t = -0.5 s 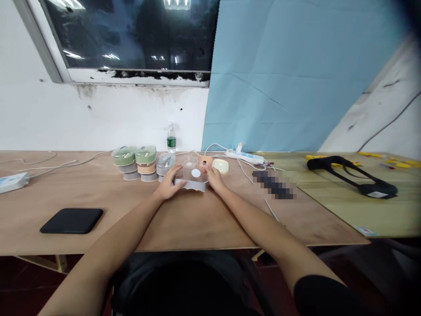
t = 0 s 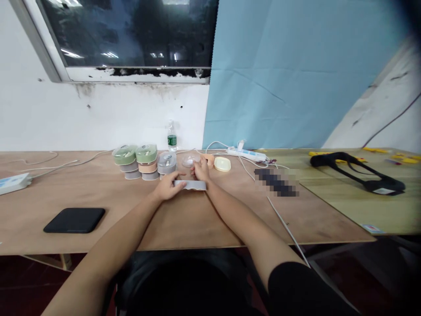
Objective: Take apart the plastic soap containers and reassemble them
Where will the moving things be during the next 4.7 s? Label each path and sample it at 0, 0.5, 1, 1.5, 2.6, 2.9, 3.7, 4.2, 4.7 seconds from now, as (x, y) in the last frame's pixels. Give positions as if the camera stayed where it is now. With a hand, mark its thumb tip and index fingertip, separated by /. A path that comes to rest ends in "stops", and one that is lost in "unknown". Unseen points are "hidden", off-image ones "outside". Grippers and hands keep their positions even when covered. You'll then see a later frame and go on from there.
gray soap container body: (190, 184) (190, 183) (187, 179) (197, 163) (206, 158) stops
cream soap container base: hidden hidden hidden (198, 190) (199, 192) (199, 192) (199, 190) (183, 167) (218, 153)
left hand: (185, 183)/(185, 175) (185, 181)/(186, 178) (189, 187)/(186, 176) (194, 194)/(191, 169) (194, 202)/(194, 185) (193, 201)/(193, 185) (193, 197)/(190, 189) (172, 165)/(173, 173) (174, 169)/(170, 161)
right hand: (193, 161)/(199, 156) (194, 165)/(193, 166) (191, 179)/(188, 173) unknown

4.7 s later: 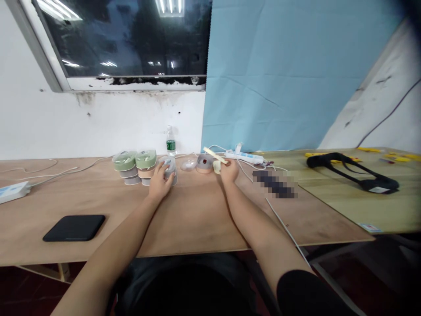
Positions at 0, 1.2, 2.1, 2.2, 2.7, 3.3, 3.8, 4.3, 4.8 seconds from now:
cream soap container base: (216, 156) (222, 163) stops
clear plastic lid: (168, 163) (167, 164) (185, 166) (189, 170) (187, 178) (173, 172) (190, 160) (188, 161) (187, 164)
gray soap container body: (169, 169) (169, 171) (185, 172) (189, 176) (188, 184) stops
left hand: (173, 173)/(169, 166) (173, 179)/(167, 164) (182, 184)/(179, 167) (184, 189)/(183, 170) (186, 197)/(183, 172) (166, 166)/(166, 168) (187, 188)/(186, 181) (188, 193)/(187, 184) (188, 194)/(188, 185)
right hand: (223, 163)/(224, 160) (221, 171)/(218, 167) (200, 168)/(204, 155) (196, 172)/(196, 159) (188, 181)/(189, 169) (191, 172)/(184, 168) (195, 166)/(193, 162) (189, 165)/(189, 165) (188, 168)/(192, 163)

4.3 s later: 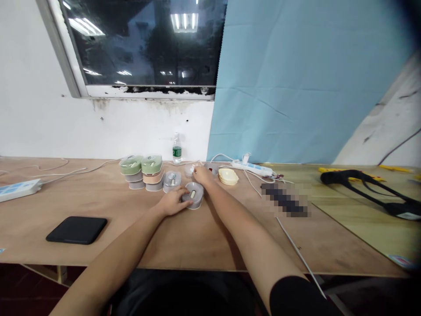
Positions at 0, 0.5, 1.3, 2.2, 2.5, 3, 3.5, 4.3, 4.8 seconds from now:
gray soap container body: (193, 195) (193, 195) (193, 195) (189, 182) (183, 178) (215, 167) (213, 167) stops
left hand: (192, 202)/(192, 193) (192, 204)/(192, 193) (193, 206)/(188, 186) (183, 188)/(181, 181) (176, 177)/(178, 180) (192, 199)/(191, 194) (192, 200)/(192, 196) (193, 201)/(192, 197) (181, 188)/(177, 179)
right hand: (194, 173)/(195, 173) (193, 176)/(197, 171) (198, 198)/(196, 183) (200, 193)/(199, 178) (199, 190)/(195, 183) (220, 176)/(219, 172) (217, 172)/(216, 168) (215, 174)/(214, 169) (199, 224)/(191, 201)

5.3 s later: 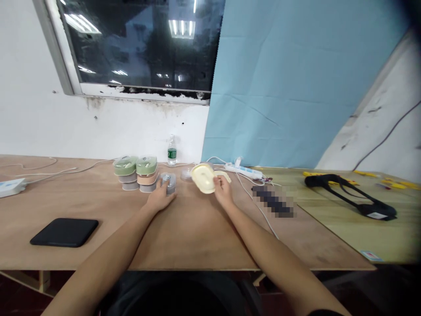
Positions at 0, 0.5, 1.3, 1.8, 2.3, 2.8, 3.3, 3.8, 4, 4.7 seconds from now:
cream soap container base: (204, 178) (225, 175) (221, 176) stops
clear plastic lid: (168, 179) (169, 179) (174, 181) (183, 186) (185, 187) (184, 191) (191, 187) (190, 170) stops
gray soap container body: (168, 184) (170, 184) (174, 186) (184, 192) (186, 191) (184, 199) (181, 201) (176, 200) stops
left hand: (176, 193)/(169, 180) (177, 194)/(170, 181) (179, 196)/(176, 184) (181, 195)/(182, 190) (182, 197)/(180, 184) (184, 202)/(179, 180) (174, 194)/(173, 184) (169, 192)/(169, 187) stops
right hand: (215, 178)/(213, 180) (232, 175)/(229, 177) (227, 179)/(233, 175) (226, 182)/(228, 176) (206, 184)/(210, 170) (187, 200)/(185, 186) (200, 188)/(198, 181) (194, 183)/(194, 180) (190, 174)/(188, 172) (190, 175)/(190, 173)

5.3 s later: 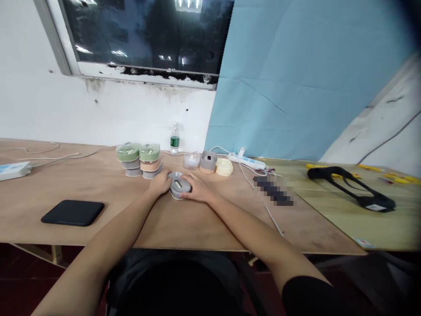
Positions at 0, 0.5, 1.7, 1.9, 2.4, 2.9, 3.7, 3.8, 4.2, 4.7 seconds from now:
gray soap container body: (180, 186) (183, 173) (184, 159) (204, 150) (215, 152) (206, 156) (210, 153) stops
left hand: (170, 178)/(173, 173) (179, 173)/(173, 161) (179, 172)/(174, 162) (182, 177)/(181, 172) (183, 180)/(183, 177) (183, 180)/(183, 177) (184, 181)/(184, 178) stops
right hand: (180, 197)/(180, 177) (195, 174)/(190, 173) (186, 177)/(184, 176) (206, 165)/(202, 163) (216, 162)/(214, 156) (213, 164)/(209, 157) (213, 160)/(211, 158) (213, 161)/(211, 159) (214, 164)/(209, 160) (214, 165)/(208, 160)

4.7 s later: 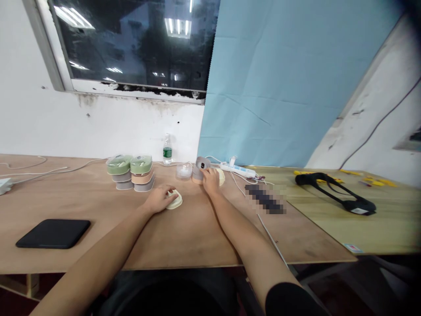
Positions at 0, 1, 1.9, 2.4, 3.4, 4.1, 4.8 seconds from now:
cream soap container base: (174, 200) (169, 173) (224, 158) (217, 172) stops
green soap container body: (141, 166) (141, 166) (141, 165) (141, 167) (174, 188) (170, 186) (168, 192)
clear plastic lid: (141, 161) (141, 161) (141, 160) (142, 162) (174, 183) (174, 184) (182, 179)
left hand: (177, 195)/(177, 190) (172, 186)/(172, 184) (153, 174)/(148, 165) (150, 174)/(140, 161) (174, 191)/(172, 176) (169, 182)/(155, 170) (168, 183)/(164, 172)
right hand: (205, 175)/(199, 170) (181, 188)/(179, 177) (221, 170)/(219, 167) (219, 176)/(217, 174) (184, 189)/(184, 177) (175, 208)/(173, 181) (190, 176)/(189, 171)

